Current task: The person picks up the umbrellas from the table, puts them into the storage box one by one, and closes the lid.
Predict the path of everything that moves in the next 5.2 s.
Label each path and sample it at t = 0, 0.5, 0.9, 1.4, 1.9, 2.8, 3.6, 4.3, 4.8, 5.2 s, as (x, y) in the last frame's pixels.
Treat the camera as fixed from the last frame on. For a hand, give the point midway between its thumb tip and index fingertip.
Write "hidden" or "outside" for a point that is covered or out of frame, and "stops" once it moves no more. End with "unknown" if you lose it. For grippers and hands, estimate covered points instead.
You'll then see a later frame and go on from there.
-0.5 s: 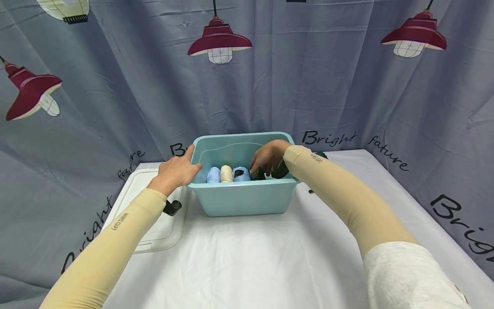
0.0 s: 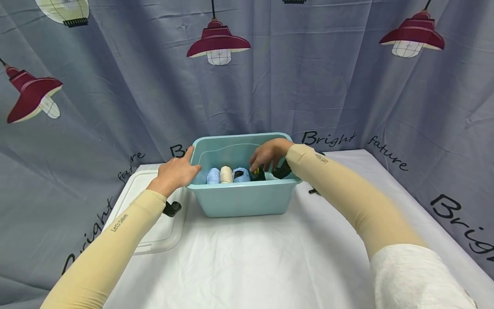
right hand: (256, 167) (256, 158) (267, 148) (287, 139) (309, 132) (328, 137) (332, 148) (332, 157) stops

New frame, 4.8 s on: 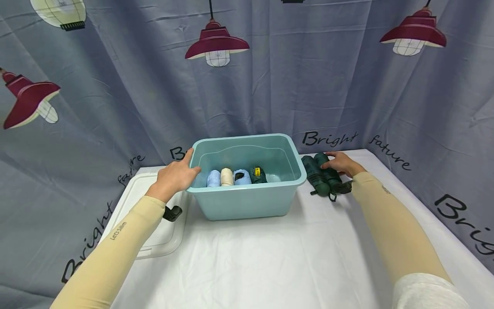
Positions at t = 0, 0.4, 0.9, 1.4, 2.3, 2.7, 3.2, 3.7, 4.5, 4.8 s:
dark green folded umbrella: (329, 173) (329, 173) (329, 172) (331, 172) (337, 167) (332, 159) (320, 154) (310, 148) (286, 147) (281, 151)
right hand: (331, 160) (330, 160) (331, 160) (334, 160) (340, 151) (334, 143) (322, 137) (311, 130) (285, 131) (280, 135)

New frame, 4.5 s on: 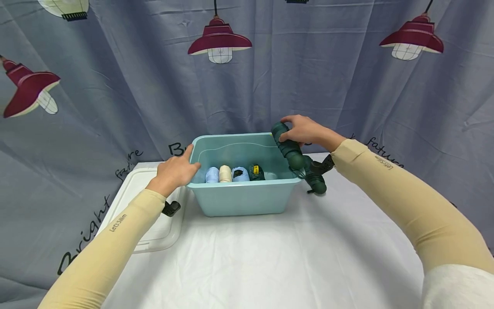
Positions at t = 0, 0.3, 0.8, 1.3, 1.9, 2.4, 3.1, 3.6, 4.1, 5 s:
dark green folded umbrella: (287, 146) (282, 149) (277, 157) (276, 164) (273, 170) stops
right hand: (286, 130) (280, 134) (272, 144) (273, 158) (271, 167) (273, 173) (274, 171) (267, 156) (273, 146) (300, 136)

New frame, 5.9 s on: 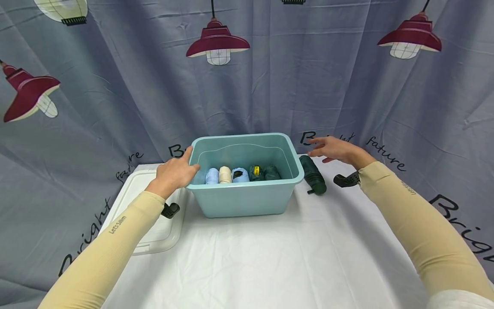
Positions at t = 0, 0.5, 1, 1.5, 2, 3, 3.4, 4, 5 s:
dark green folded umbrella: (313, 175) (313, 175) (313, 175) (313, 175) (312, 174) (313, 162) (312, 154) (307, 146) (292, 140)
right hand: (314, 148) (316, 156) (317, 162) (316, 167) (317, 167) (321, 153) (320, 145) (314, 136) (296, 129)

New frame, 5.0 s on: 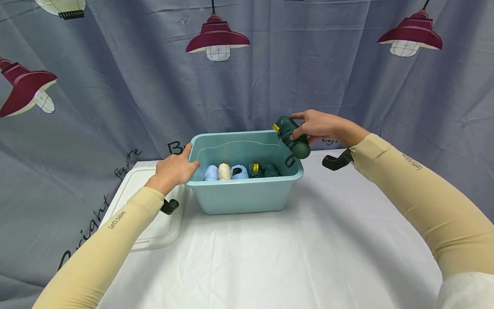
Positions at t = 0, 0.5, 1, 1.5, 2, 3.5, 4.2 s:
dark green folded umbrella: (293, 137) (277, 146) (264, 154) (255, 158) (250, 164) (247, 168) (247, 168)
right hand: (296, 126) (279, 136) (265, 147) (257, 150) (251, 161) (255, 158) (275, 145)

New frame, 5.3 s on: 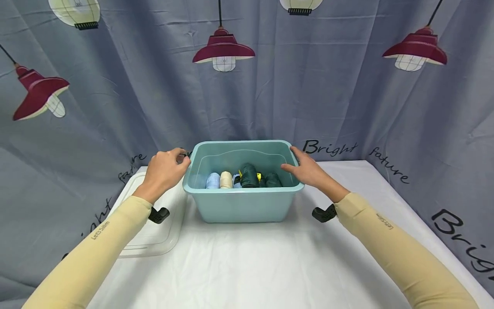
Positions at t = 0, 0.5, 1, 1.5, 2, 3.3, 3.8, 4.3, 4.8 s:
white box lid with gray handle: (150, 211) (150, 211) (150, 211) (150, 211) (150, 211) (150, 209) (145, 197) (144, 178) (146, 161)
left hand: (192, 155) (173, 163) (165, 177) (162, 191) (158, 194) (158, 196) (154, 182) (152, 164) (154, 146)

